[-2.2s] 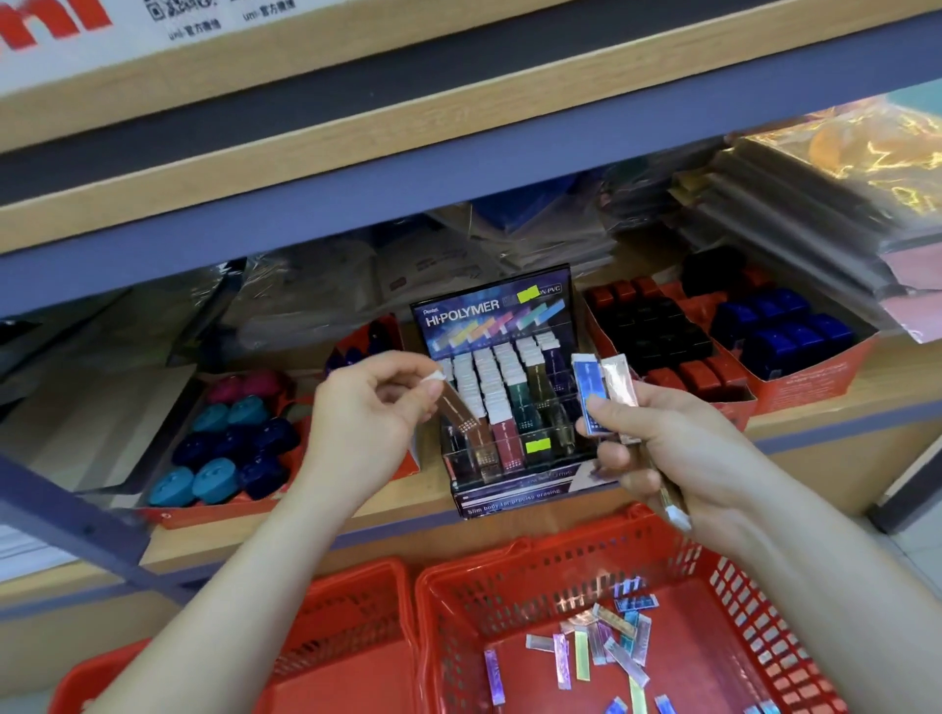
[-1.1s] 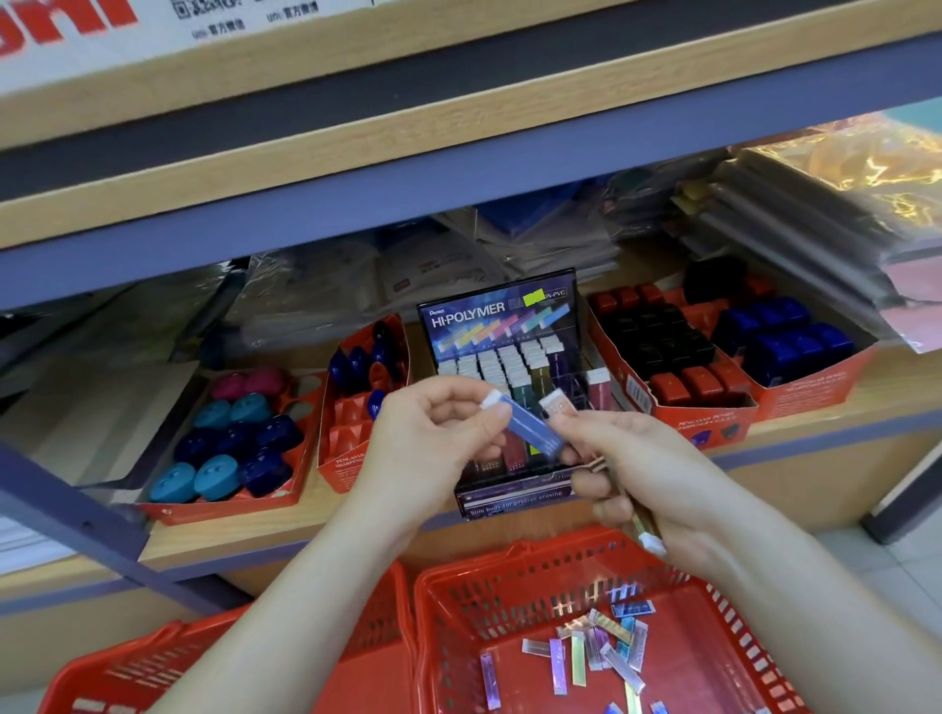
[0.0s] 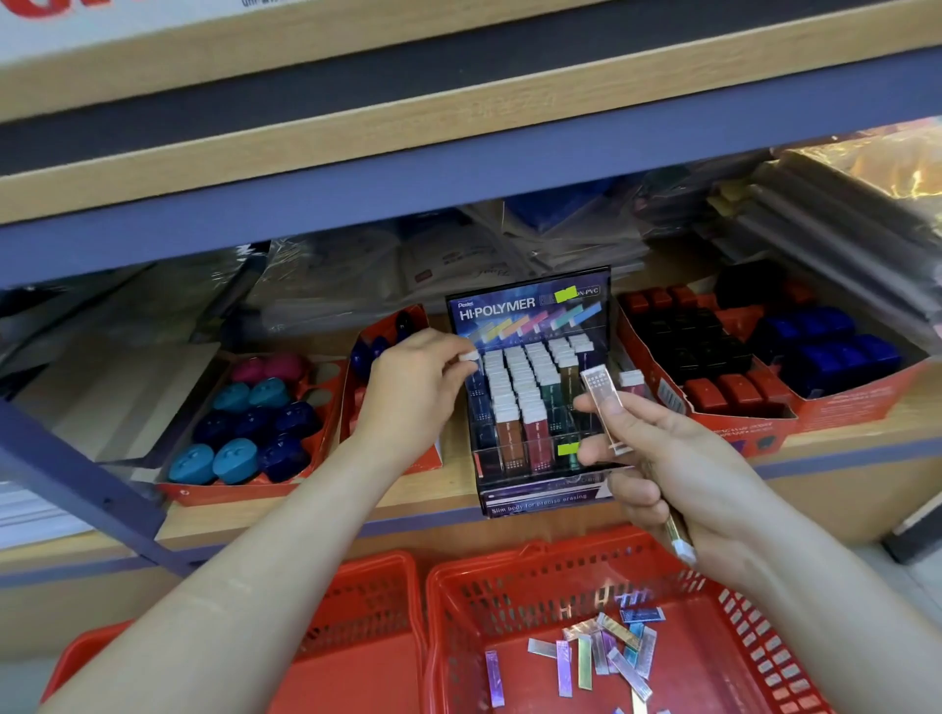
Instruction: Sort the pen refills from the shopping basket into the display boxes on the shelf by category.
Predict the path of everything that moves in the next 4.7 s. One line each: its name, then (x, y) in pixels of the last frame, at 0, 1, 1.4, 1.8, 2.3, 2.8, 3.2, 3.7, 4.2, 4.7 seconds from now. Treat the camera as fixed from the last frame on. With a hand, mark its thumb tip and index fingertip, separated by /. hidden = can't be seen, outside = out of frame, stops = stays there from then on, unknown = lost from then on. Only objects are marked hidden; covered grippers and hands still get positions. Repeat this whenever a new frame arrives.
blue refill case: (473, 369) (478, 391) (477, 401) stops
gold refill case: (674, 530) (654, 503) (643, 485) (557, 469) (535, 405) (571, 375) (570, 378) stops
shiny copper refill case: (606, 408) (622, 401) (647, 386) (594, 435) (600, 432) (676, 397) (670, 404) (634, 411) (489, 402) (510, 439)
left hand: (468, 364)/(467, 343) (476, 384)/(476, 360) (674, 517)/(626, 477) (546, 473)/(543, 443) (511, 387)/(510, 369) (573, 352)/(573, 341) (569, 359)/(566, 354) (619, 396)/(612, 395) (466, 380)/(476, 364) (507, 418)/(511, 397)
right hand: (599, 398)/(569, 399) (612, 399)/(586, 396) (638, 383)/(612, 376) (577, 419)/(556, 447) (597, 426)/(584, 433) (673, 381)/(665, 387) (665, 396)/(654, 391) (641, 404)/(661, 395) (623, 427)/(611, 416) (607, 447)/(582, 406)

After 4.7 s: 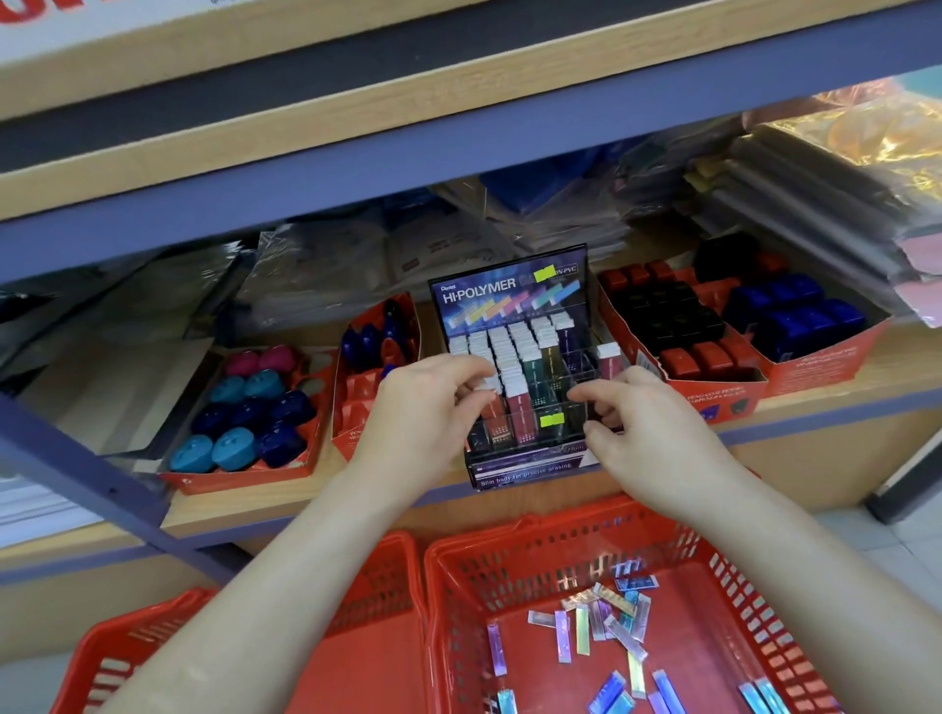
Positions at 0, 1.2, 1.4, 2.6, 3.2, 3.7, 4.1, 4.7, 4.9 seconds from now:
rose-brown refill case: hidden hidden hidden hidden hidden hidden hidden (681, 650) (628, 603)
left hand: (489, 393)/(493, 372) (590, 656)/(559, 607) (597, 647)/(552, 595) (584, 657)/(585, 647) (637, 610)/(640, 609) (584, 560)/(587, 565) (558, 575)/(562, 570) (525, 471)/(537, 432) (546, 414)/(567, 380)
right hand: (585, 415)/(562, 379) (658, 687)/(663, 630) (627, 637)/(649, 589) (661, 649)/(676, 654) (651, 583)/(635, 592) (611, 679)/(628, 694) outside/(612, 684) (574, 563)/(552, 539) (539, 528)/(523, 503)

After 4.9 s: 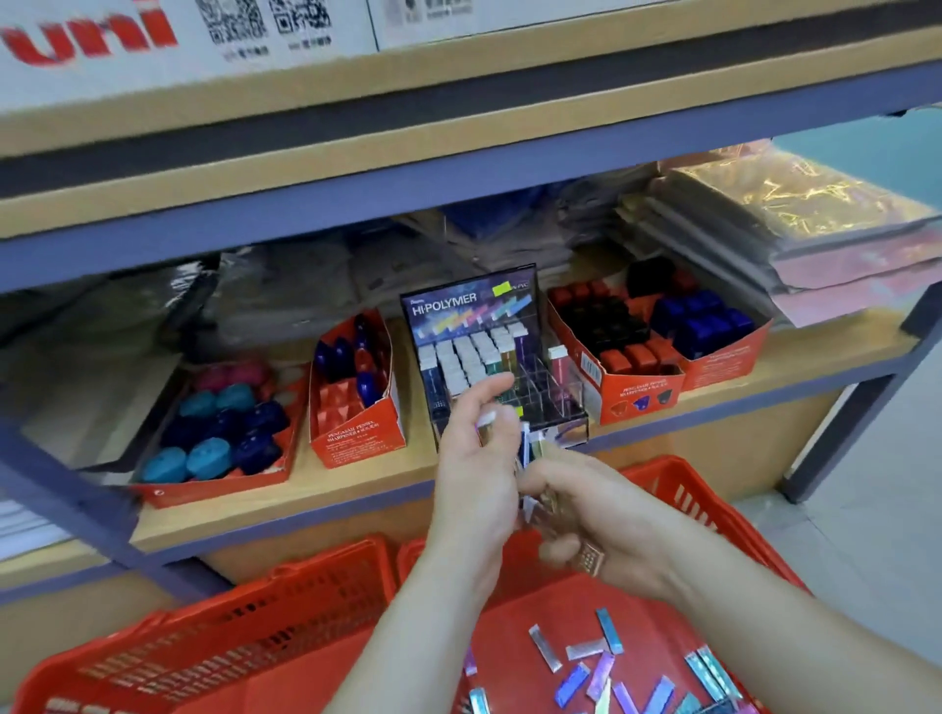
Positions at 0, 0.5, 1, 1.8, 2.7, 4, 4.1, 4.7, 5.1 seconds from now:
pink refill case: hidden (490, 392) (460, 358) (560, 356) hidden (564, 372) stops
gold refill case: hidden (511, 382) (553, 403) (639, 358) (586, 363) (510, 350) hidden hidden hidden
rose-brown refill case: hidden hidden hidden hidden (609, 362) (590, 371) (589, 369) (565, 352) (559, 357)
rose-brown refill case: hidden hidden hidden hidden hidden (608, 374) (609, 372) (617, 352) (608, 351)
rose-brown refill case: (580, 548) (569, 465) (598, 471) (682, 427) (656, 439) (643, 441) (643, 442) (645, 432) (643, 434)
left hand: (508, 397)/(525, 367) (476, 374)/(506, 364) (447, 375)/(463, 361) (562, 327)/(568, 323) (582, 340)/(578, 333) (517, 345)/(514, 327) (527, 339)/(519, 321) (548, 347)/(544, 337) (540, 341)/(534, 341)
right hand: (506, 494)/(492, 476) (493, 409)/(479, 395) (530, 425)/(530, 409) (628, 350)/(622, 358) (589, 369)/(581, 363) (584, 359)/(573, 364) (582, 356)/(572, 361) (580, 361)/(577, 355) (580, 357)/(569, 354)

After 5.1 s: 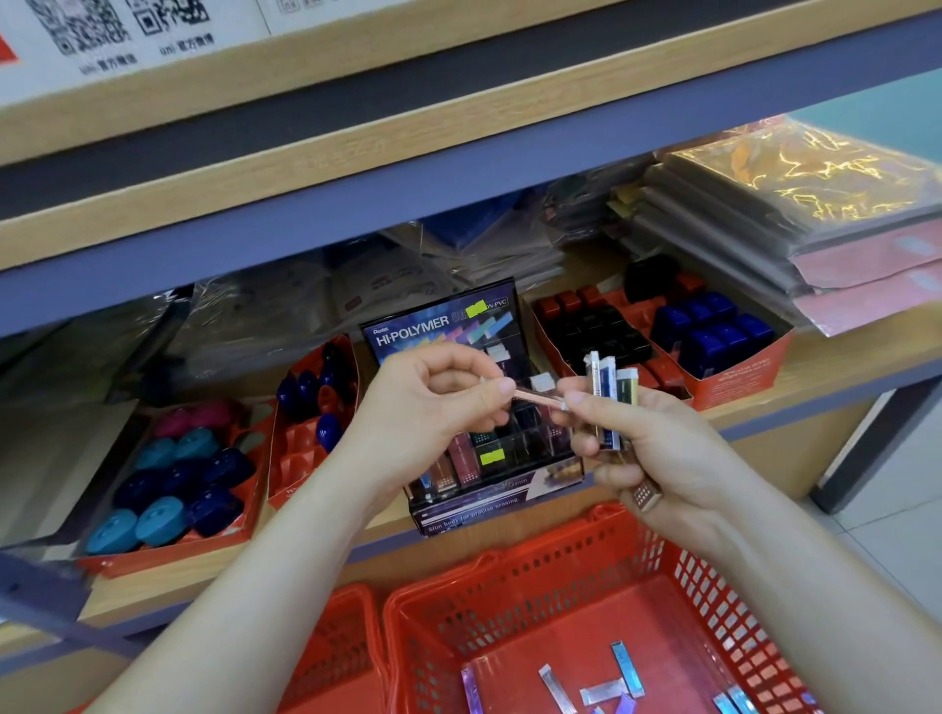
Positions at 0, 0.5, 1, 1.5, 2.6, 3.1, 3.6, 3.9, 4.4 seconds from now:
rose-brown refill case: (536, 399) (532, 424) (474, 369) (478, 375) (414, 434) (427, 401) (499, 412) stops
rose-brown refill case: (595, 387) (586, 390) (616, 394) (621, 399) (540, 420) (562, 398) (580, 372) (563, 383) (420, 376)
blue refill case: (609, 397) (602, 405) (634, 423) (649, 412) (582, 436) (603, 407) (622, 408) (610, 415) (603, 406)
gold refill case: (627, 392) (621, 398) (656, 389) (669, 389) (598, 418) (626, 396) (643, 388) (630, 399) (628, 404)
rose-brown refill case: (642, 490) (636, 498) (668, 487) (678, 490) (626, 518) (635, 499) (654, 492) (649, 502) (622, 474)
left hand: (509, 384)/(504, 382) (550, 420)/(557, 376) (468, 346)/(459, 335) (472, 351)/(474, 339) (400, 418)/(402, 404) (412, 388)/(413, 378) (501, 385)/(499, 379) (506, 379)/(498, 366) (403, 352)/(398, 338)
right hand: (561, 398)/(550, 392) (552, 400)/(545, 402) (605, 378)/(573, 393) (607, 382)/(597, 400) (531, 429)/(540, 430) (562, 388)/(560, 399) (578, 394)/(585, 401) (565, 413)/(569, 416) (580, 423)/(551, 394)

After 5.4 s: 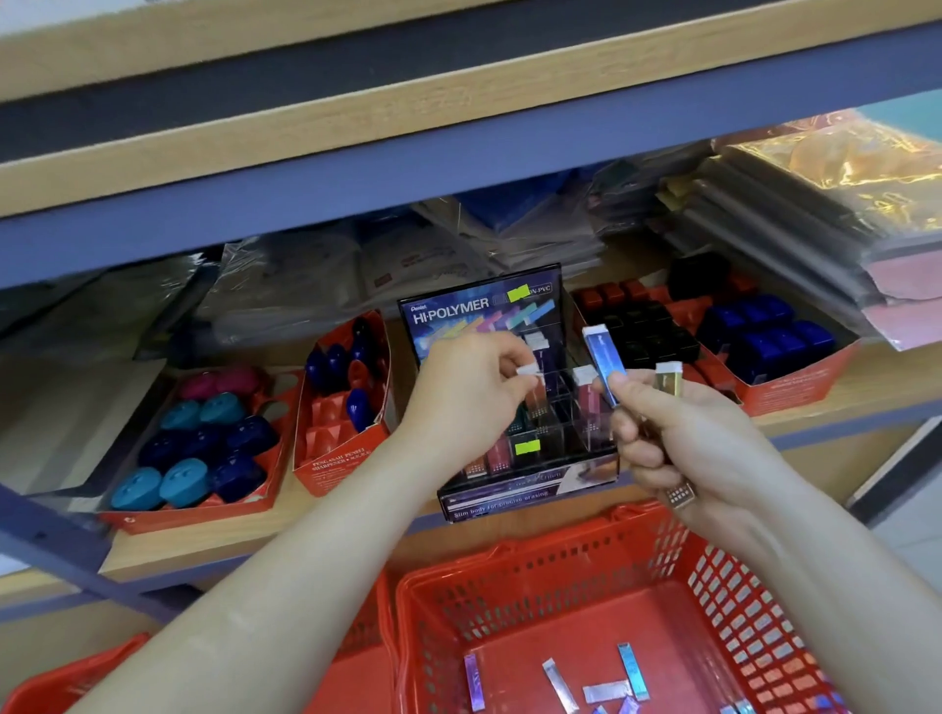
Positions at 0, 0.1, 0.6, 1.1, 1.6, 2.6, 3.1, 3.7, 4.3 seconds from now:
blue refill case: (605, 364) (606, 364) (584, 379) (487, 330) (411, 371) (440, 404) hidden hidden hidden
gold refill case: (668, 387) (668, 385) (659, 397) (656, 397) (644, 412) (600, 426) (551, 443) (452, 418) (512, 423)
rose-brown refill case: (676, 489) (678, 488) (686, 496) (635, 455) (619, 453) (567, 437) (528, 492) (611, 427) (548, 443)
left hand: (539, 368)/(538, 358) (541, 372)/(537, 364) (527, 348)/(558, 325) (456, 312)/(460, 305) (397, 346)/(407, 337) (434, 399)/(437, 382) (544, 415)/(544, 415) (441, 398)/(446, 387) (500, 399)/(513, 390)
right hand: (603, 383)/(599, 390) (608, 386)/(605, 391) (600, 403)/(595, 410) (618, 428)/(588, 374) (595, 436)/(564, 370) (550, 436)/(513, 418) (494, 495)/(484, 486) (585, 412)/(562, 421) (534, 450)/(519, 442)

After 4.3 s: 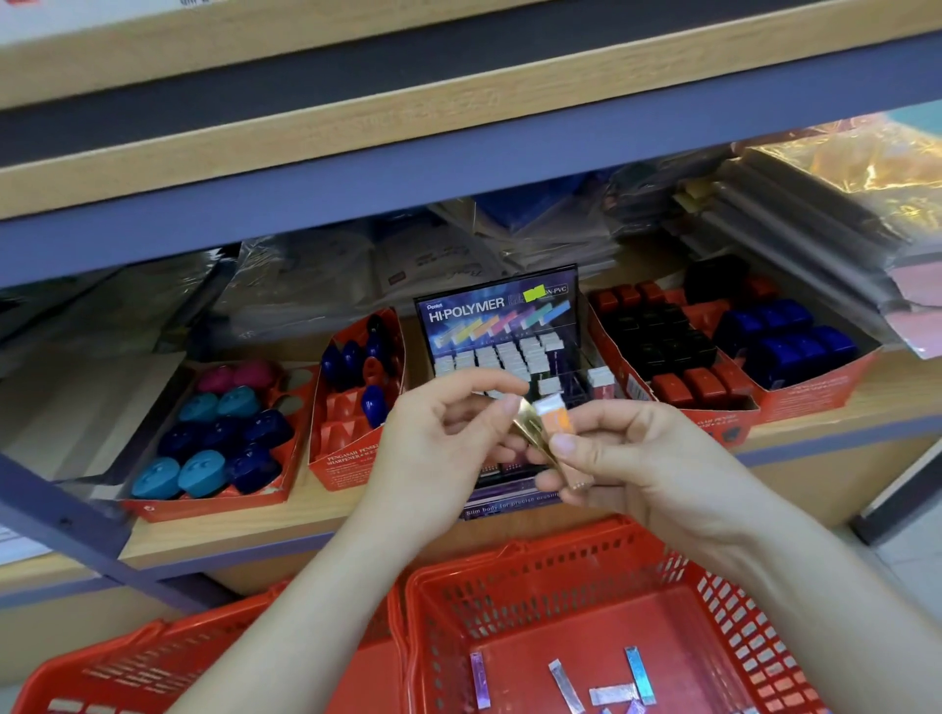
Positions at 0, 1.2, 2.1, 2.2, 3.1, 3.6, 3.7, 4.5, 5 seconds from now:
gold refill case: (528, 423) (582, 409) (614, 383) (612, 384) (473, 347) (538, 360) hidden hidden hidden
rose-brown refill case: (564, 443) (428, 400) (557, 401) (558, 406) stops
left hand: (516, 399)/(529, 390) (399, 383)/(405, 375) (567, 370)/(561, 368) (570, 372)/(559, 369) (465, 321)/(464, 317) (540, 342)/(544, 334) (548, 353)/(552, 348) (567, 400)/(552, 381) (585, 402)/(582, 390)
right hand: (550, 449)/(534, 442) (578, 432)/(583, 417) (605, 405)/(616, 388) (604, 405)/(613, 390) (623, 411)/(598, 401) (619, 430)/(588, 407) (619, 432)/(587, 410) (636, 426)/(610, 423) (704, 540)/(683, 540)

